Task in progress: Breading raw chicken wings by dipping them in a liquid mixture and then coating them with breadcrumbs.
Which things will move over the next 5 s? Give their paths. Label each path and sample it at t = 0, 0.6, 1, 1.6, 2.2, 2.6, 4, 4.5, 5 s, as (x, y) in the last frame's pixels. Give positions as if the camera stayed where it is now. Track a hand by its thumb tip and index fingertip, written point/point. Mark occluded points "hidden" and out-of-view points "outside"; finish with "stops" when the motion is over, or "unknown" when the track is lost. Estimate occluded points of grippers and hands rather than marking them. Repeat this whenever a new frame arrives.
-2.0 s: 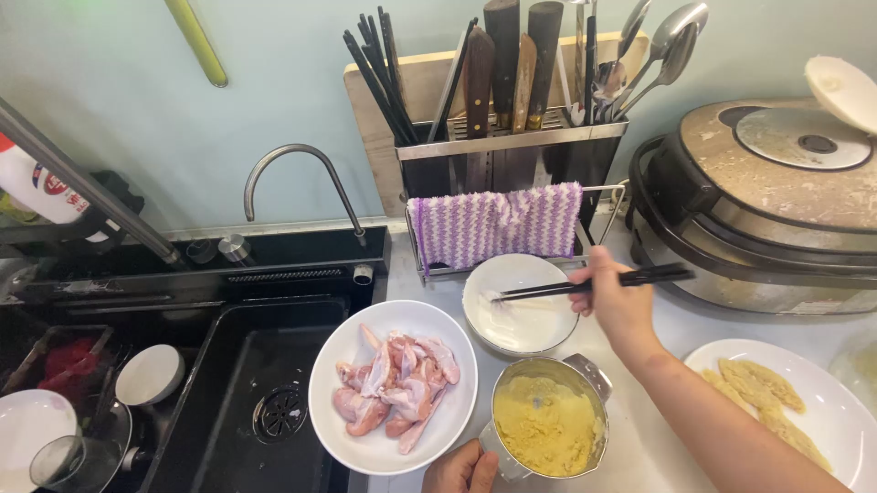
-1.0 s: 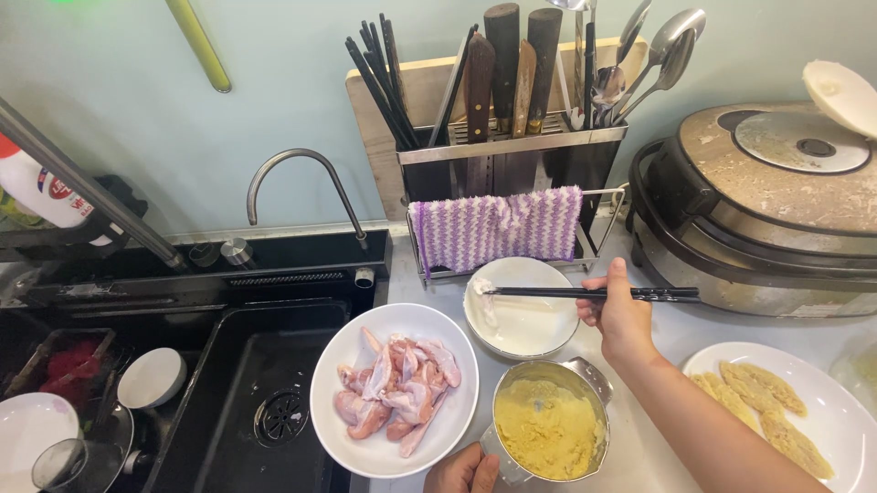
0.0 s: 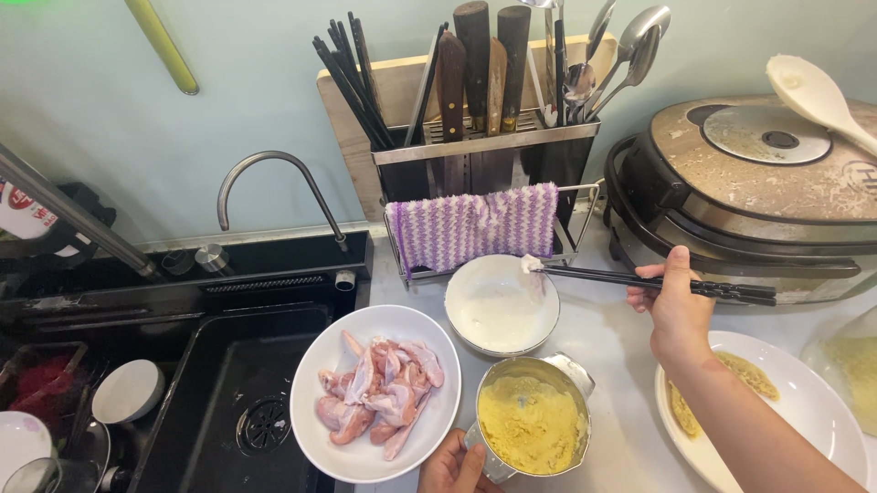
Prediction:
pair of black chopsticks: (652, 282) (667, 303) (618, 306) (485, 242) stops
chicken wing piece: (533, 275) (530, 357) (517, 407) (517, 407) hidden hidden (499, 410) stops
left hand: (480, 447)/(489, 446) (478, 442)/(479, 452) (479, 443)/(482, 455) (484, 446)/(486, 456) (483, 450)/(481, 464) stops
right hand: (684, 249)/(646, 275) (690, 251)/(667, 295) (614, 260)/(599, 307) (476, 246)/(494, 247) (514, 442)/(510, 448) (508, 448)/(497, 436) (502, 443)/(490, 391) (500, 437)/(489, 383) (504, 434)/(492, 388)

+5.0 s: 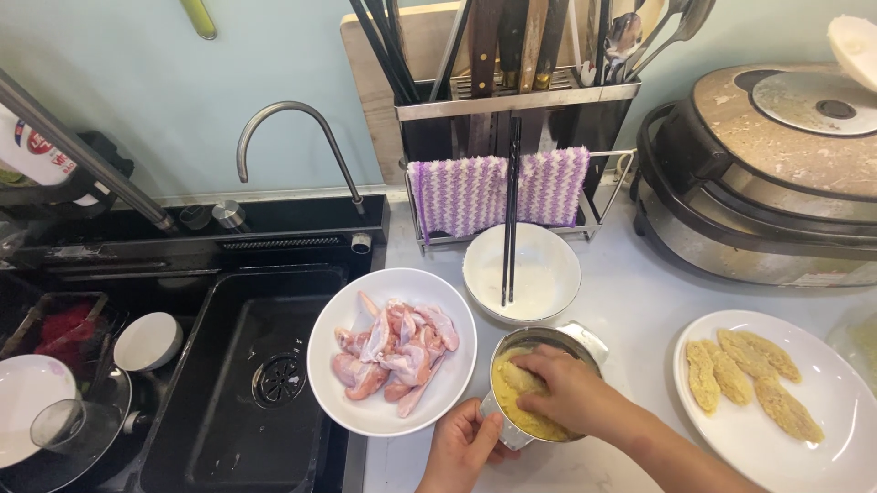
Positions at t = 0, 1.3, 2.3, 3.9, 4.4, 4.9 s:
chicken wing piece: (518, 375) (516, 380) (524, 375) (586, 358) (822, 377) (836, 409)
right hand: (524, 404)/(513, 358) (525, 404)/(511, 370) (528, 390)/(518, 359) (578, 349)/(555, 338) (800, 386)/(798, 367) (678, 368)/(665, 353)

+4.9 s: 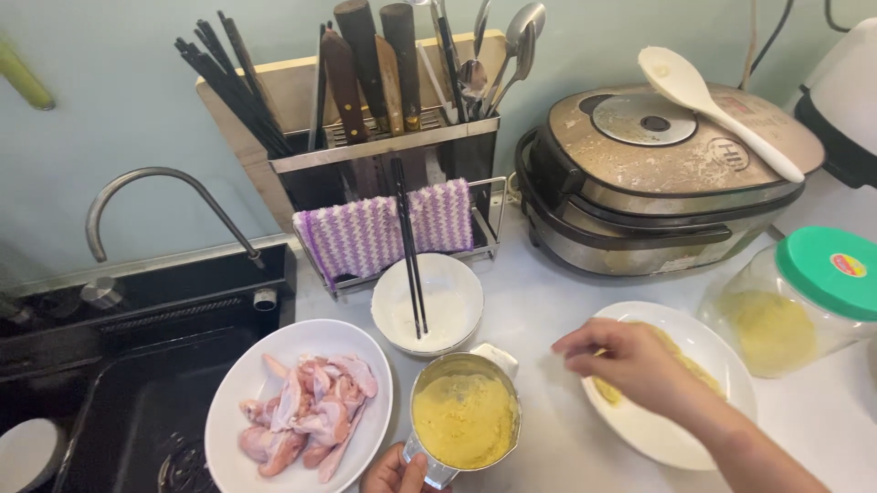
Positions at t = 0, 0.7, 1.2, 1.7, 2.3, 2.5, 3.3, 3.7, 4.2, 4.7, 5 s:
pair of black chopsticks: (410, 249) (410, 249) (425, 252) (472, 264) (495, 273) (515, 268) (497, 325) (519, 283) (504, 295) (482, 304) (504, 277)
chicken wing piece: hidden hidden hidden hidden (347, 342) (348, 316) (422, 313) (413, 317) (416, 316) (417, 309) (406, 314)
left hand: (421, 458)/(431, 452) (421, 466)/(426, 478) (298, 378)/(302, 375) (340, 352)/(316, 352) (351, 346)/(332, 356) (350, 327)/(329, 333) (437, 389)/(424, 397) (442, 480)/(426, 486) (427, 443)/(441, 433) (417, 447)/(439, 434) (416, 450)/(438, 436)
right hand: (574, 367)/(563, 355) (422, 282)/(441, 277) (412, 265)/(424, 270) (442, 252)/(451, 289) (462, 263)/(466, 298) (478, 256)/(481, 295) (461, 337)/(456, 322) (501, 261)/(490, 289) (470, 286)/(476, 296) (441, 306)/(452, 306) (492, 248)/(479, 278)

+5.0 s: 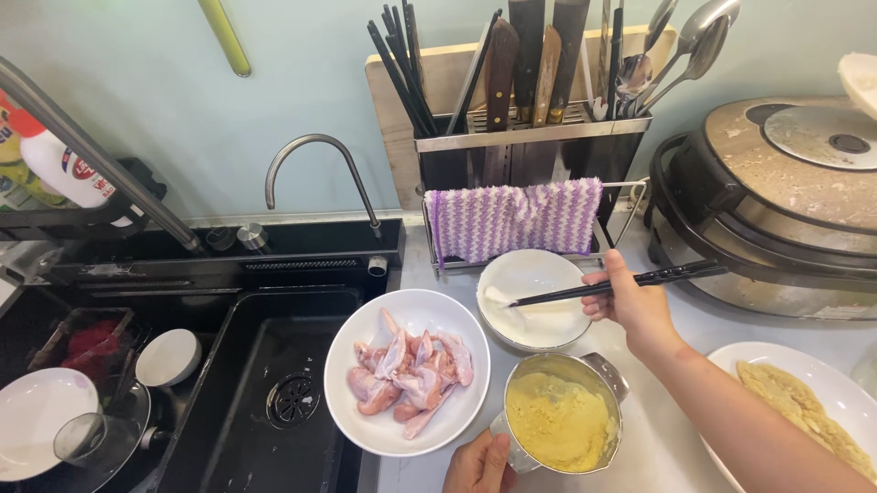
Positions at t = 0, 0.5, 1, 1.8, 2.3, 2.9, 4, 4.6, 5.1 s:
pair of black chopsticks: (617, 285) (603, 280) (639, 284) (695, 283) (693, 288) (700, 286) (683, 328) (567, 238) (525, 235)
chicken wing piece: (502, 304) (511, 300) (520, 282) (557, 263) (563, 275) (565, 272) (546, 387) (546, 405) (546, 405)
left hand: (500, 435)/(519, 428) (504, 435)/(518, 431) (507, 437)/(518, 426) (503, 436)/(518, 426) (500, 433)/(516, 426) (500, 428)/(516, 435) (497, 426)/(505, 443) (507, 440)/(523, 434) (511, 444)/(521, 443)
right hand: (609, 253)/(587, 282) (578, 258)/(568, 282) (655, 254)/(621, 277) (710, 251)/(668, 273) (707, 253)/(667, 277) (703, 251)/(665, 275) (665, 290)/(649, 332) (557, 189)/(556, 237) (546, 269)/(553, 255)

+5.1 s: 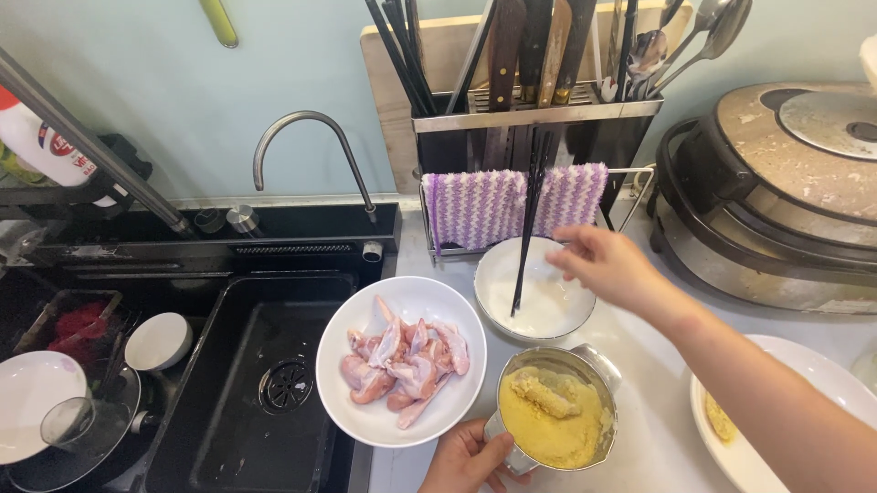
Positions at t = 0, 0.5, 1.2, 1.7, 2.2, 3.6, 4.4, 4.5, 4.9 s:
chicken wing piece: (545, 397) hidden hidden (524, 395) (530, 400) (520, 406) (527, 403) stops
right hand: (549, 259)/(555, 245) (535, 431)/(520, 422) (536, 429)/(530, 360) (530, 428)/(522, 370) (527, 435)/(516, 376) (529, 423)/(513, 383) stops

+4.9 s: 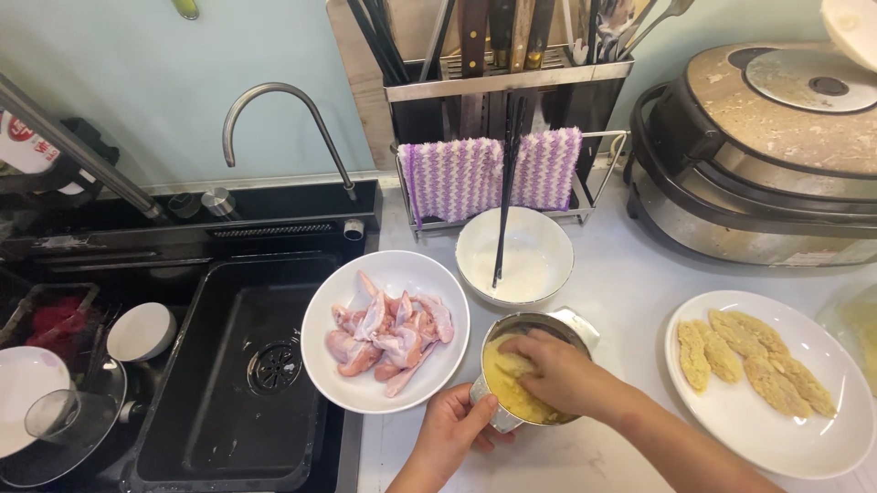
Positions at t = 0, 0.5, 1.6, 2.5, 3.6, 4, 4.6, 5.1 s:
pair of black chopsticks: (506, 192) (506, 192) (506, 192) (506, 192) (506, 192) (506, 192) (525, 194) (602, 214)
chicken wing piece: (514, 363) (507, 368) (513, 353) (721, 323) (706, 345) stops
left hand: (493, 397)/(504, 403) (494, 397)/(504, 403) (494, 399)/(504, 407) (487, 403)/(500, 393) (488, 420)/(472, 426) (425, 294)/(426, 288) (455, 306)/(431, 295) (469, 279)/(453, 276)
right hand: (521, 382)/(505, 346) (517, 380)/(500, 347) (521, 373)/(503, 343) (712, 329)/(694, 315) (536, 339)/(528, 325) (520, 193)/(530, 198) (509, 193)/(524, 209) (575, 190)/(574, 227)

